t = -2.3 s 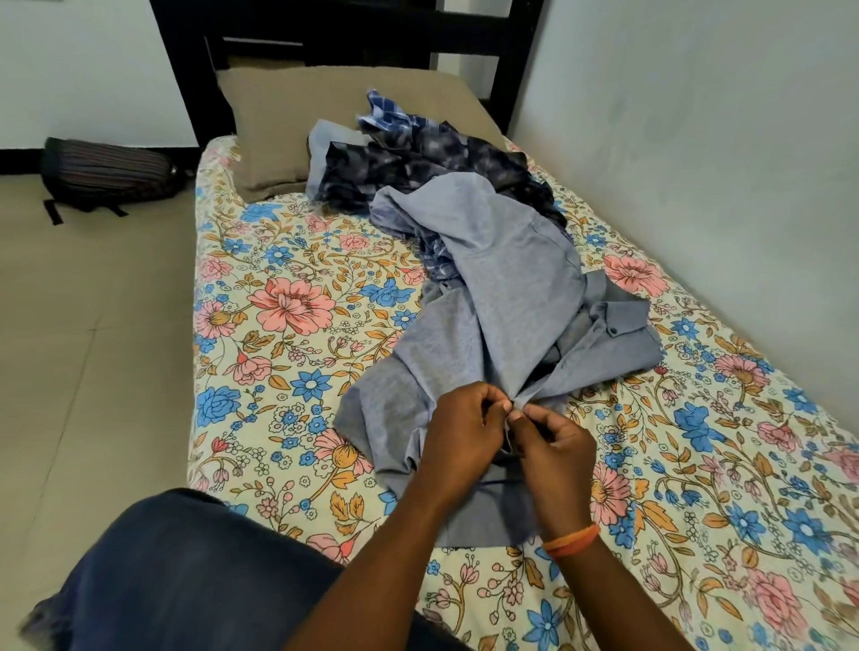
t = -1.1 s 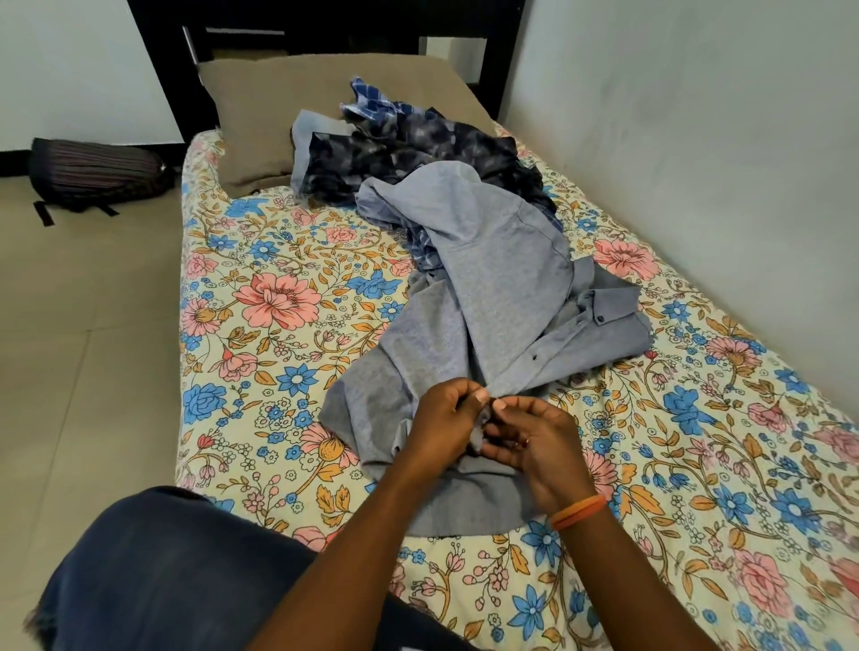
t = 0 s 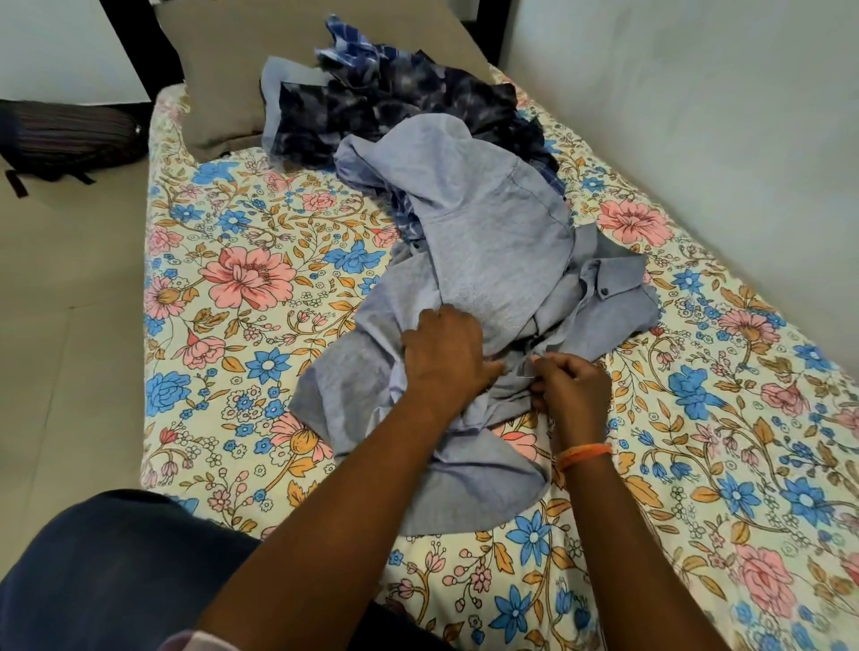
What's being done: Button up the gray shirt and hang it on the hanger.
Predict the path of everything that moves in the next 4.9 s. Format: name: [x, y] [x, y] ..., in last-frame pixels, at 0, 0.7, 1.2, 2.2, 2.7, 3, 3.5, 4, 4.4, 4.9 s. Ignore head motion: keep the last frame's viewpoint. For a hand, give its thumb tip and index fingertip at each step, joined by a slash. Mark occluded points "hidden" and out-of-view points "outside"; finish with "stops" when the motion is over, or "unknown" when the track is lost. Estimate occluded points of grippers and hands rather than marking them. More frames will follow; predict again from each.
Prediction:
gray button-up shirt: [470, 289] [468, 297] [468, 288] [468, 299] [469, 297] [470, 300] [471, 305] [467, 288] [461, 302] [442, 303]
left hand: [498, 360]/[458, 329] [475, 337]/[463, 359] [464, 342]/[472, 334] [497, 351]/[504, 362] [501, 349]/[505, 362] [505, 350]/[503, 367] [525, 356]/[498, 361] [515, 321]/[514, 336] [487, 323]/[479, 351] [512, 319]/[512, 320]
right hand: [534, 362]/[532, 361] [517, 345]/[517, 349] [516, 352]/[517, 356] [514, 363]/[508, 357] [508, 360]/[509, 359] [519, 362]/[519, 358] [562, 342]/[561, 348] [575, 343]/[574, 347] [552, 341]/[559, 342] [563, 339]/[557, 341]

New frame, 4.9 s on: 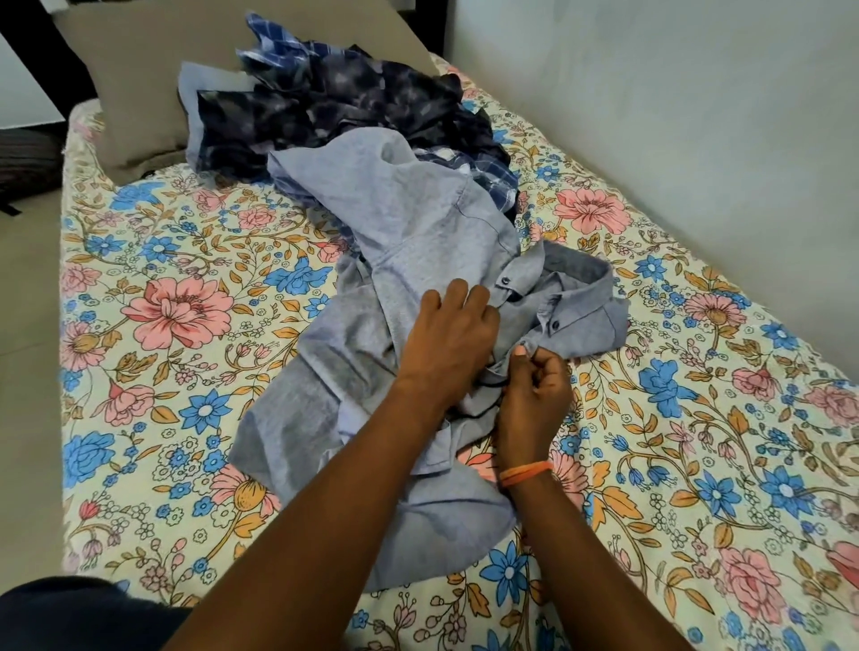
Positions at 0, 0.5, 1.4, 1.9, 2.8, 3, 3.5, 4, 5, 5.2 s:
gray button-up shirt: [400, 315] [392, 320] [406, 325] [404, 325] [429, 333] [429, 333] [429, 333] [429, 333] [405, 314] [409, 310]
peach plastic hanger: hidden hidden hidden hidden outside outside outside outside [579, 385] [600, 365]
left hand: [468, 332]/[469, 333] [493, 318]/[492, 326] [507, 345]/[516, 348] [511, 346]/[513, 355] [641, 527]/[651, 467] outside/[761, 607] outside/[789, 616] [807, 574]/[787, 586] [551, 265]/[525, 288] [549, 279]/[538, 277]
right hand: [524, 348]/[519, 350] [522, 346]/[519, 354] [519, 363]/[514, 359] [514, 364]/[514, 360] [670, 481]/[673, 489] [826, 569]/[823, 577] outside outside [627, 340]/[627, 403] [657, 337]/[637, 397]

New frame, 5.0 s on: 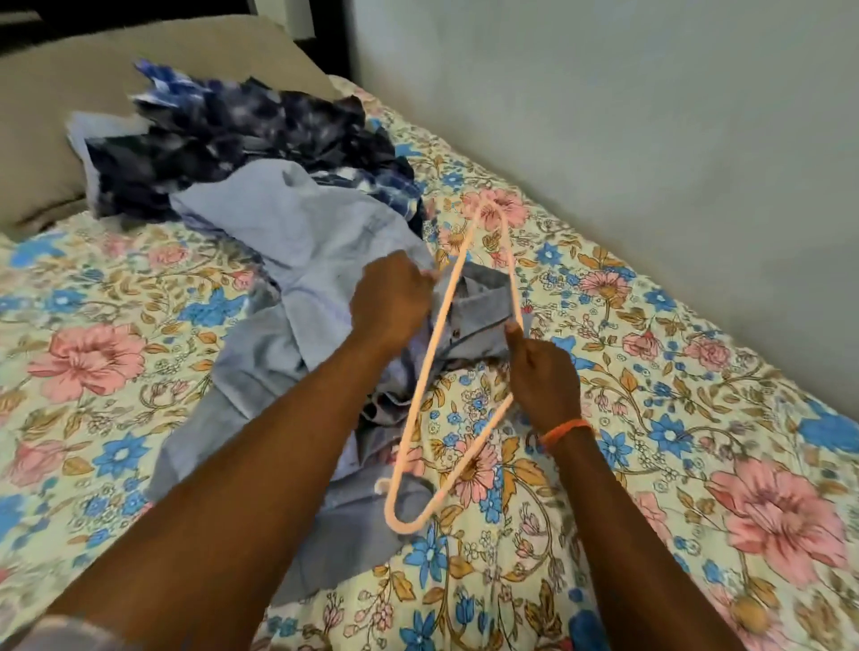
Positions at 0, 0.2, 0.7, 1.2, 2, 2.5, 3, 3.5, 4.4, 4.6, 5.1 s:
gray button-up shirt: [322, 329] [331, 325] [360, 363] [334, 339] [325, 356] [320, 376] [325, 390] [356, 384] [370, 357] [376, 371] [363, 396]
peach plastic hanger: [463, 369] [482, 350] [545, 170] outside [294, 99] [266, 174] [333, 233] [385, 279] [455, 199] [471, 261] [455, 289]
left hand: [434, 266]/[415, 289] [444, 278]/[436, 278] [365, 254]/[365, 273] [218, 26]/[259, 81] outside/[46, 13] [41, 60]/[91, 128] [197, 120]/[157, 152] [202, 274]/[175, 258] [356, 448]/[321, 477] [319, 390]/[303, 419] [229, 363]/[239, 384]
right hand: [510, 323]/[521, 379] [536, 316]/[533, 372] [601, 155]/[568, 213] [442, 84]/[506, 152] [348, 203]/[436, 234] [354, 280]/[303, 189] [323, 279]/[284, 241] [282, 223]/[308, 188] [353, 176]/[407, 173] [404, 244]/[425, 243] [214, 284]/[218, 272]

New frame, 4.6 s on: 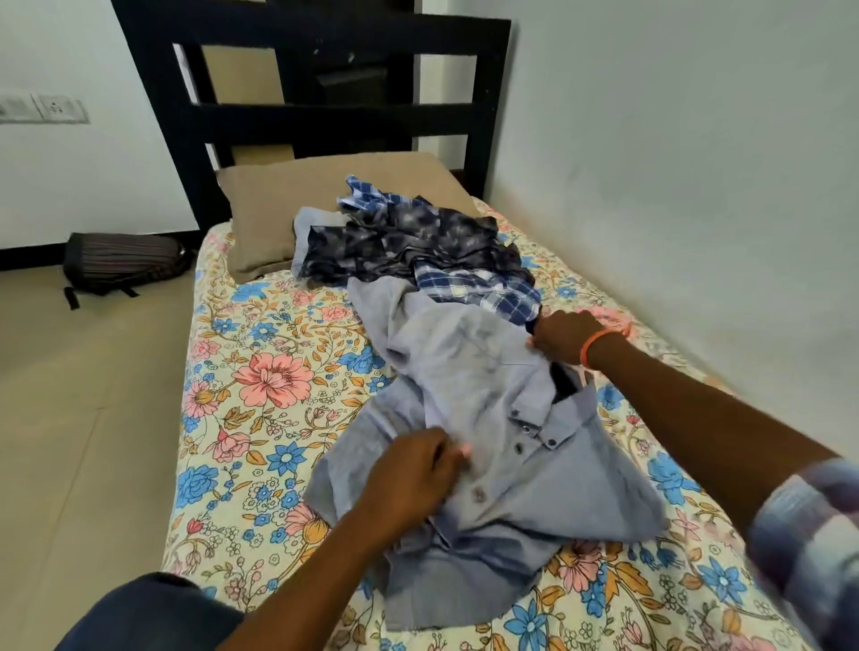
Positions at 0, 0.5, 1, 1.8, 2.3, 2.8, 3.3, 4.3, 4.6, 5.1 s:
gray button-up shirt: [483, 443] [453, 454] [455, 458] [456, 486] [452, 493] [463, 491] [474, 470] [461, 477] stops
peach plastic hanger: [588, 365] [566, 388] stops
left hand: [467, 442]/[448, 463] [386, 405]/[388, 424] [339, 358]/[354, 379] [400, 497]/[399, 504] [360, 424]/[358, 404] [353, 442]/[363, 429] [374, 477]/[347, 446] [342, 488]/[341, 468] [326, 471]/[317, 472] [320, 472]/[325, 484]
right hand: [533, 340]/[549, 343] [377, 342]/[380, 333] [368, 398]/[393, 397] [378, 427]/[372, 402] [378, 448]/[390, 424] [378, 433]/[368, 404] [372, 454]/[365, 455] [365, 454]/[355, 456] [356, 454]/[359, 447] [358, 462]/[352, 459]

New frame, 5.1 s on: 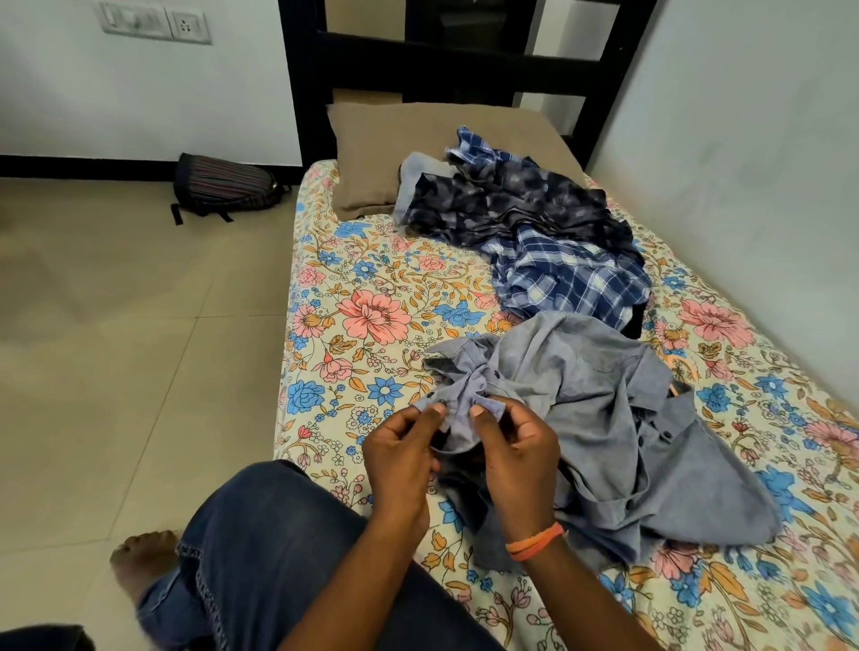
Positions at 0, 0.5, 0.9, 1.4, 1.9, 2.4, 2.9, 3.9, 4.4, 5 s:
gray button-up shirt: [588, 440] [580, 438] [581, 439] [580, 439] [583, 438] [583, 439] [580, 443] [545, 420] [563, 408] [562, 421]
peach plastic hanger: [675, 381] [675, 381] [675, 381] [675, 381] [675, 381] [675, 381] [675, 381] [675, 381] [671, 276] [671, 297]
left hand: [439, 407]/[442, 419] [442, 402]/[451, 407] [441, 405]/[454, 406] [439, 403]/[426, 398] [445, 405]/[453, 423] [438, 406]/[445, 417] [440, 410]/[445, 428] [700, 532]/[694, 496] [673, 390]/[670, 397] [605, 360]/[615, 361]
right hand: [478, 405]/[476, 400] [466, 400]/[461, 395] [462, 404]/[455, 405] [472, 411]/[455, 438] [457, 414]/[459, 419] [449, 412]/[456, 424] [461, 412]/[462, 433] [722, 466]/[734, 504] [762, 332]/[701, 338] [642, 376]/[639, 381]

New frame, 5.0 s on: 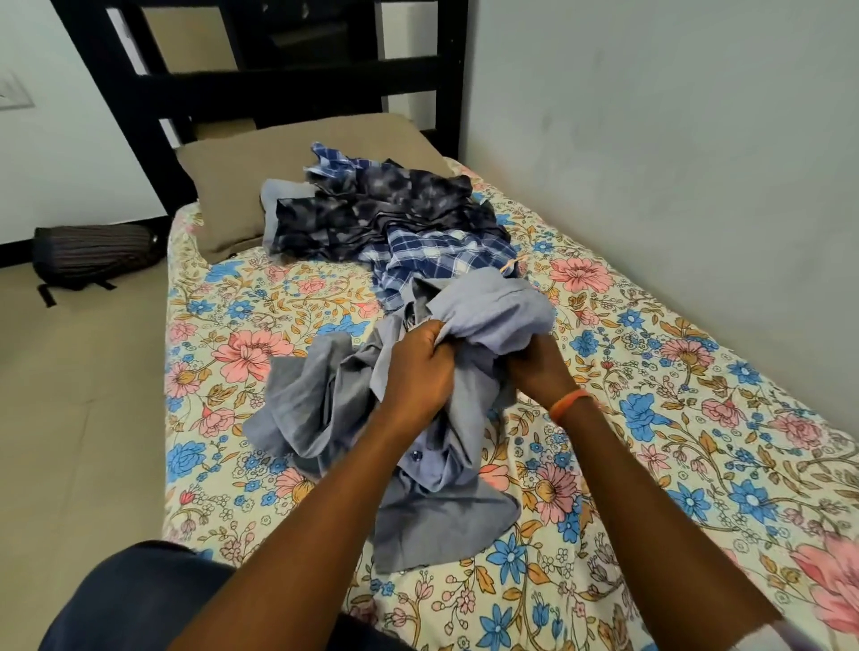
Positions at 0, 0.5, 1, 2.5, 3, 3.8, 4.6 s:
gray button-up shirt: [429, 409] [440, 395] [441, 408] [435, 425] [418, 411] [416, 423] [411, 426]
peach plastic hanger: [510, 267] hidden hidden [524, 322] stops
left hand: [444, 345]/[457, 342] [439, 294]/[452, 290] [408, 312]/[413, 321] [483, 406]/[480, 411] [500, 423]/[517, 409] [441, 465]/[452, 463] [433, 465]/[447, 471]
right hand: [495, 347]/[497, 352] [522, 339]/[505, 325] [532, 301]/[539, 332] [490, 357]/[485, 380] [501, 468]/[503, 409] [493, 448]/[501, 428] [477, 476]/[454, 465]

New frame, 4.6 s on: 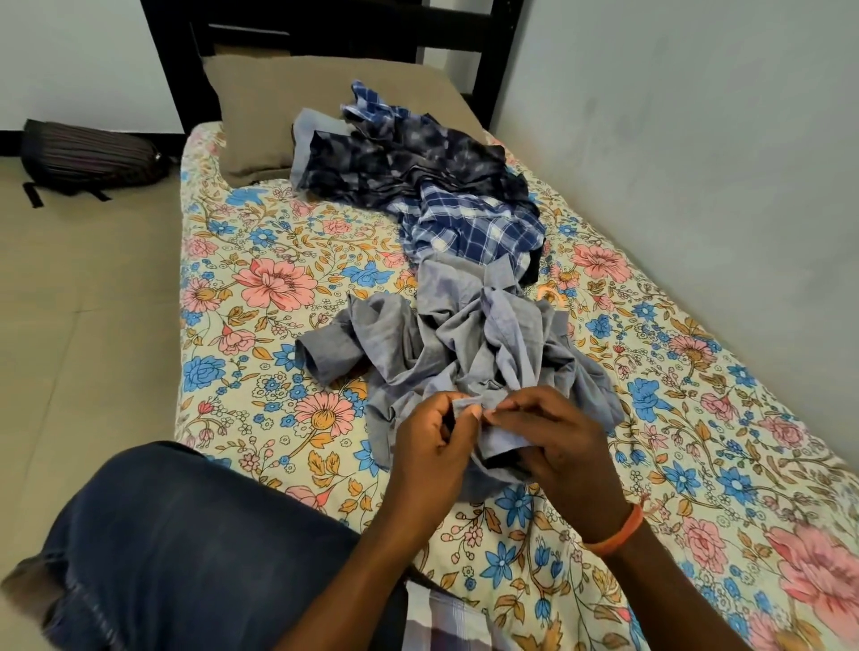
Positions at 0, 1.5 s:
left hand: [474, 403]/[486, 412] [472, 436]/[477, 419]
right hand: [516, 419]/[493, 407] [494, 427]/[481, 416]

